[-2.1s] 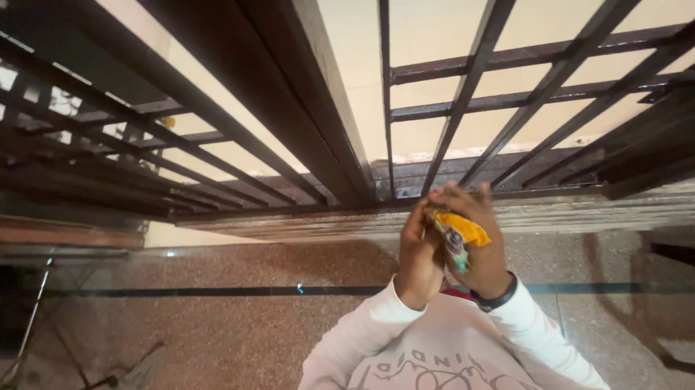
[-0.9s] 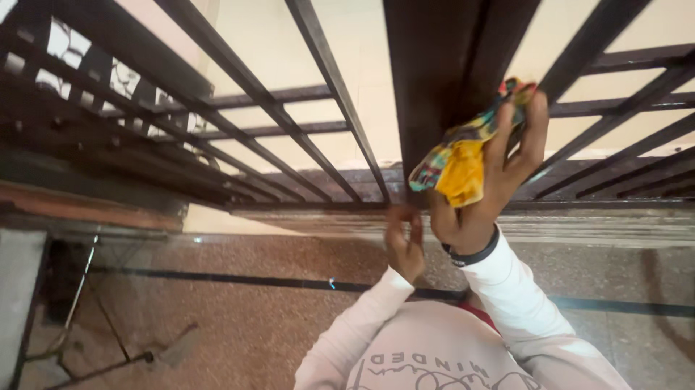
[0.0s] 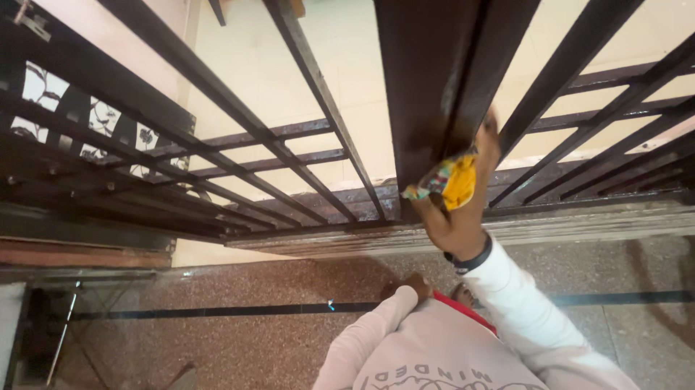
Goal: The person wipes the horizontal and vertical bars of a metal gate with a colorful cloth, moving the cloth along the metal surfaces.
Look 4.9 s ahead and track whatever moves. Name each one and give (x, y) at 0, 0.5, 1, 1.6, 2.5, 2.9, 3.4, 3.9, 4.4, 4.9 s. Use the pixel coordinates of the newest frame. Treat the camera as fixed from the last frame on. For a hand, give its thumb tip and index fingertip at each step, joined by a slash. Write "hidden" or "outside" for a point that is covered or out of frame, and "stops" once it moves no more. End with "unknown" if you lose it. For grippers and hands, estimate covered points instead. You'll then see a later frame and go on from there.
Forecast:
yellow multicolored cloth: (451, 180) (471, 162) (481, 182) (463, 192) (457, 170) (451, 198) (451, 199) (460, 187) (463, 185) (467, 181)
left hand: (434, 296)/(429, 286) (431, 300)/(428, 294) (415, 270)/(414, 268) (441, 219)/(414, 167) (398, 152)/(406, 99) (409, 157)/(414, 101) (405, 156)/(393, 105) (415, 153)/(418, 101) stops
right hand: (409, 187)/(470, 127) (426, 176)/(475, 112) (433, 193)/(488, 128) (458, 205)/(466, 144) (418, 187)/(488, 116) (419, 207)/(460, 150) (420, 207)/(457, 157) (422, 198)/(482, 140) (449, 194)/(485, 142) (471, 202)/(497, 132)

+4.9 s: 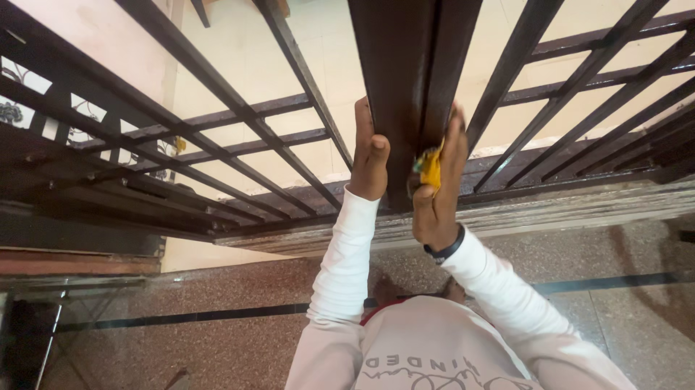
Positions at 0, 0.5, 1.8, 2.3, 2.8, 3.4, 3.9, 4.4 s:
yellow multicolored cloth: (430, 168) (422, 182) (421, 127) (417, 165) (424, 162) (412, 133) (420, 116) (397, 109)
left hand: (376, 140)/(383, 89) (380, 145)/(384, 93) (342, 139)/(381, 84) (344, 146)/(382, 86) (350, 147)/(386, 84) (442, 183)/(380, 142) (472, 176)/(394, 107) (399, 115)/(353, 61)
right hand: (434, 188)/(458, 118) (435, 173)/(450, 143) (436, 144)/(406, 141) (443, 178)/(406, 178) (468, 175)/(435, 170) (443, 158)/(401, 158) (448, 129)/(425, 126) (496, 105)/(538, 50)

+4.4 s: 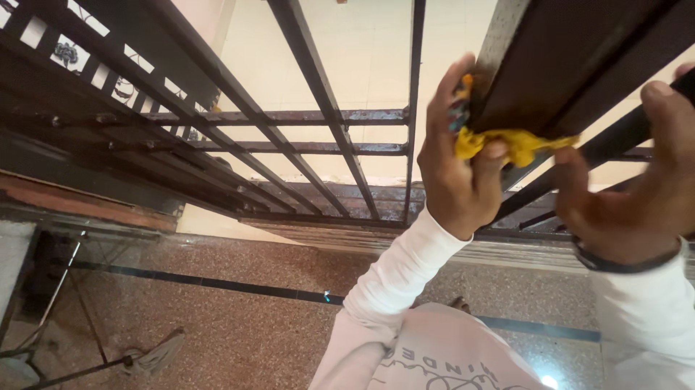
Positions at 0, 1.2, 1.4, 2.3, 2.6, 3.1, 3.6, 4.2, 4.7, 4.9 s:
yellow multicolored cloth: (489, 141) (464, 149) (444, 184) (444, 188) (442, 194) (448, 188) (443, 198) (458, 175) (448, 185) (483, 121)
left hand: (493, 148)/(452, 81) (462, 156)/(438, 99) (450, 182)/(428, 138) (440, 192)/(424, 144) (438, 196)/(426, 152) (446, 194)/(424, 153) (438, 199)/(424, 160) (458, 177)/(434, 132) (449, 173)/(429, 141) (485, 128)/(449, 75)
right hand: (591, 157)/(670, 116) (623, 140)/(635, 105) (629, 137)/(636, 101) (626, 141)/(641, 95) (626, 137)/(643, 90) (623, 130)/(641, 90) (620, 129)/(643, 85) (631, 114)/(644, 84) (624, 106)/(647, 74) (628, 107)/(647, 74)

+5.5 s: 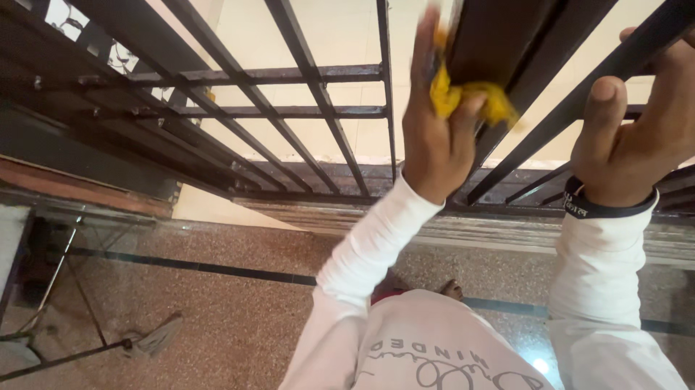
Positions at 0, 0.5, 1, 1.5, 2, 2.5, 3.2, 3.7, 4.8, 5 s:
yellow multicolored cloth: (460, 97) (430, 180) (437, 157) (485, 210) (590, 90) (588, 78) (502, 174) (475, 203) (480, 198) (467, 223)
left hand: (469, 98)/(430, 37) (429, 169)/(410, 138) (441, 152)/(413, 117) (485, 235)/(485, 176) (467, 162)/(427, 103) (459, 143)/(432, 95) (430, 150)/(445, 95) (437, 152)/(452, 98) (440, 157)/(452, 101) (438, 160)/(452, 104)
right hand: (603, 93)/(627, 57) (589, 94)/(618, 52) (534, 132)/(629, 89) (492, 228)/(504, 199) (504, 157)/(597, 122) (452, 147)/(609, 95) (448, 199)/(499, 145) (431, 215)/(482, 180) (439, 217)/(482, 188) (469, 237)/(473, 211)

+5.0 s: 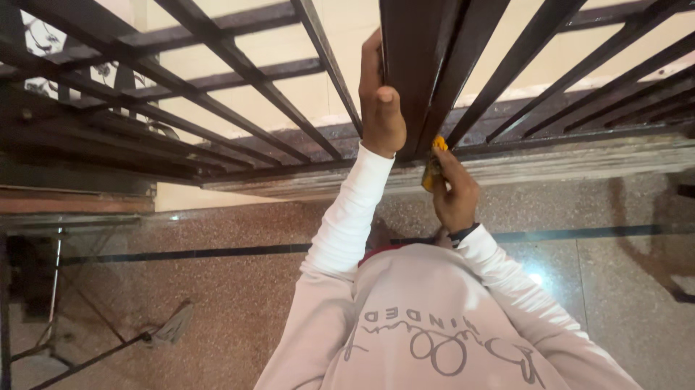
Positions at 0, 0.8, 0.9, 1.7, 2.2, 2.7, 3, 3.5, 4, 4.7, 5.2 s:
yellow multicolored cloth: (435, 161) (433, 149) (433, 150) (442, 143) (442, 140) (440, 143) (438, 148) (439, 152) (412, 180) (380, 148) (380, 142)
left hand: (379, 99)/(389, 28) (378, 95)/(381, 32) (378, 94)/(377, 31) (380, 96)/(382, 31) (383, 93)/(380, 31) (383, 100)/(384, 38) (382, 102)/(386, 39) (386, 102)/(390, 38) (419, 189)/(406, 175) (385, 176)/(383, 146) (384, 172)/(379, 140)
right hand: (440, 175)/(439, 147) (424, 166)/(431, 143) (424, 173)/(432, 144) (432, 156)/(434, 139) (442, 159)/(440, 128) (443, 162)/(439, 129) (443, 169)/(443, 133) (436, 165)/(444, 135) (423, 192)/(420, 177) (394, 206)/(395, 165) (396, 180)/(389, 143)

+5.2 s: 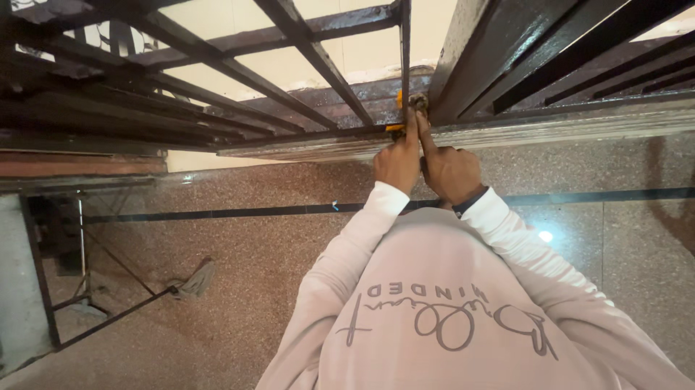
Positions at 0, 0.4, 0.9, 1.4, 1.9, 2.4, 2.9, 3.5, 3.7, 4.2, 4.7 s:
yellow multicolored cloth: (409, 108) (412, 100) (413, 104) (410, 106) (412, 111) (416, 107) (411, 107) (412, 108) (413, 106) (403, 91) (404, 99)
left hand: (411, 142)/(407, 105) (411, 136)/(408, 107) (415, 135)/(408, 98) (415, 134)/(408, 104) (410, 134)/(404, 107) (410, 139)/(406, 109) (413, 152)/(409, 131) (410, 156)/(411, 125) (409, 155)/(407, 121) (408, 134)/(404, 104) (410, 144)/(408, 119)
right hand: (426, 153)/(422, 112) (428, 153)/(424, 106) (428, 161)/(429, 123) (423, 172)/(429, 136) (422, 165)/(424, 127) (418, 174)/(425, 133) (424, 164)/(424, 122) (420, 140)/(421, 93) (424, 146)/(419, 103) (423, 147)/(423, 131) (422, 144)/(420, 101)

